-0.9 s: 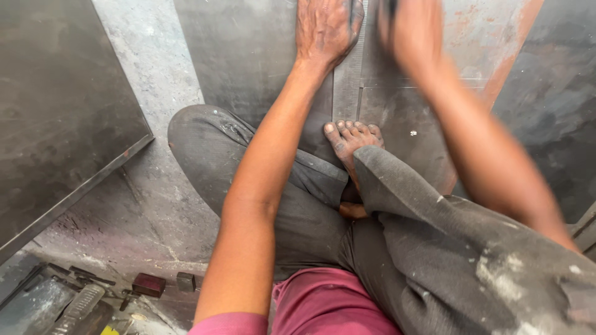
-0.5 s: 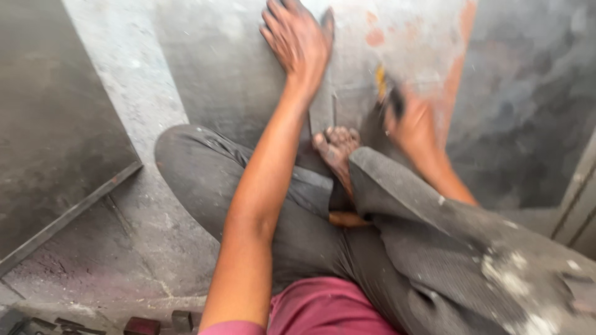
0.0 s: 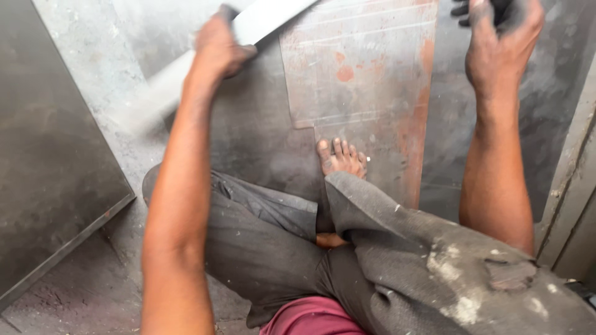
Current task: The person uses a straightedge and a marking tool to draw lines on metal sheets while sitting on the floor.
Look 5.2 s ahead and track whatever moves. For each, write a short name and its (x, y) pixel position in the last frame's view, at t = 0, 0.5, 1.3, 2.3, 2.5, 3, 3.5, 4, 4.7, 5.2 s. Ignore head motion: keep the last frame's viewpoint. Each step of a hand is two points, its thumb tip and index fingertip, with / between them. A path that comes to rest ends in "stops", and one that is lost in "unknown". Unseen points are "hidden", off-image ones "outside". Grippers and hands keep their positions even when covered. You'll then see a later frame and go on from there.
L-shaped steel square ruler: (223, 45) (247, 62) (243, 61) (230, 66) (228, 67) (228, 62) (224, 61) (234, 77) (258, 44) outside
yellow marking tool: (375, 66) (405, 13) (389, 35) (380, 23) (372, 20) (366, 32) (367, 22) (422, 46) hidden hidden
left hand: (257, 49)/(239, 12) (244, 50)/(219, 53) (240, 54)/(213, 55) (229, 53)/(208, 61) (229, 52)/(208, 61) (226, 51)/(202, 63) (225, 51)/(199, 53) (239, 64)/(216, 65) (264, 64)/(230, 44) outside
right hand: (479, 2)/outside (411, 29)/outside (395, 55)/(397, 28) (382, 39)/(385, 7) (376, 36)/(378, 3) (371, 47)/(370, 20) (372, 31)/(375, 2) (413, 56)/(414, 43) (441, 26)/(453, 35) outside

